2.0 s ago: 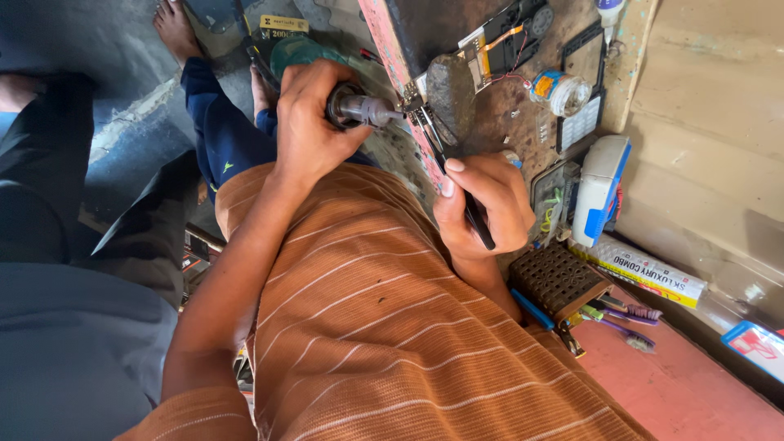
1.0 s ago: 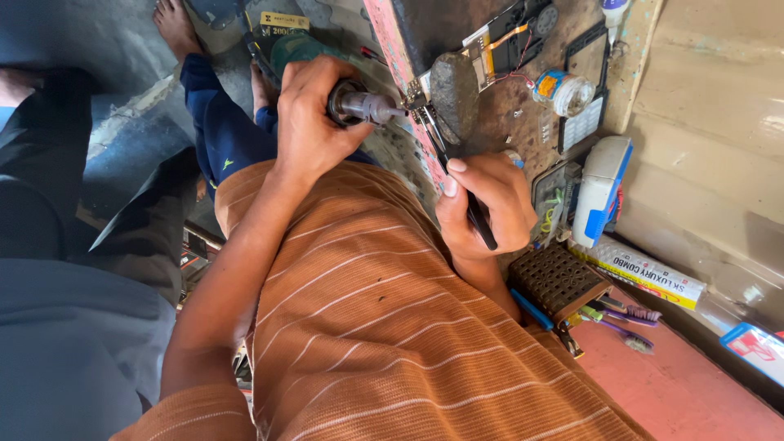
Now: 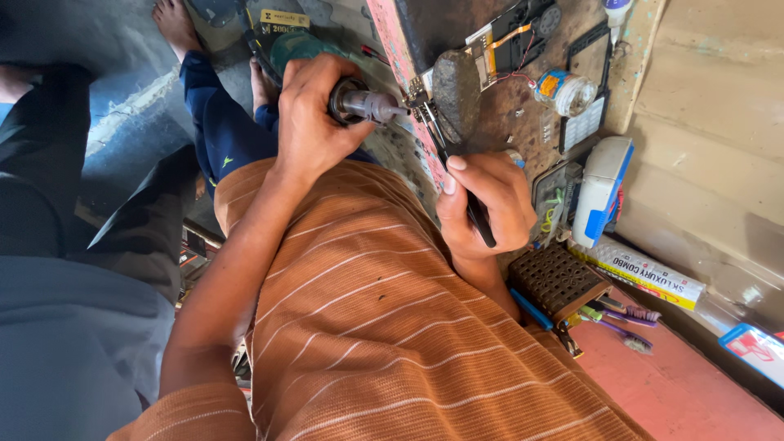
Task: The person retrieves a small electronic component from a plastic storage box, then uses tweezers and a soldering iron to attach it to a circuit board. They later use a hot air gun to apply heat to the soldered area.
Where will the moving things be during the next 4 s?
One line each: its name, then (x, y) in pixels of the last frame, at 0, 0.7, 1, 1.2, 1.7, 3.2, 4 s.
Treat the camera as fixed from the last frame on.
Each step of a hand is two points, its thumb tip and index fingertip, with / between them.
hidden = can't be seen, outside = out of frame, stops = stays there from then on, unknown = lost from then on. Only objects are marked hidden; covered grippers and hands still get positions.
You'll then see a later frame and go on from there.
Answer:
black tweezers: (457, 175) (460, 179) (459, 178) (458, 178) (460, 175) (498, 186) (467, 180)
right hand: (450, 171)/(464, 161) (453, 173)/(466, 163) (451, 173)/(464, 161) (450, 171)/(463, 161) (453, 170)/(464, 160) (483, 192)/(499, 169) (446, 160)/(471, 163)

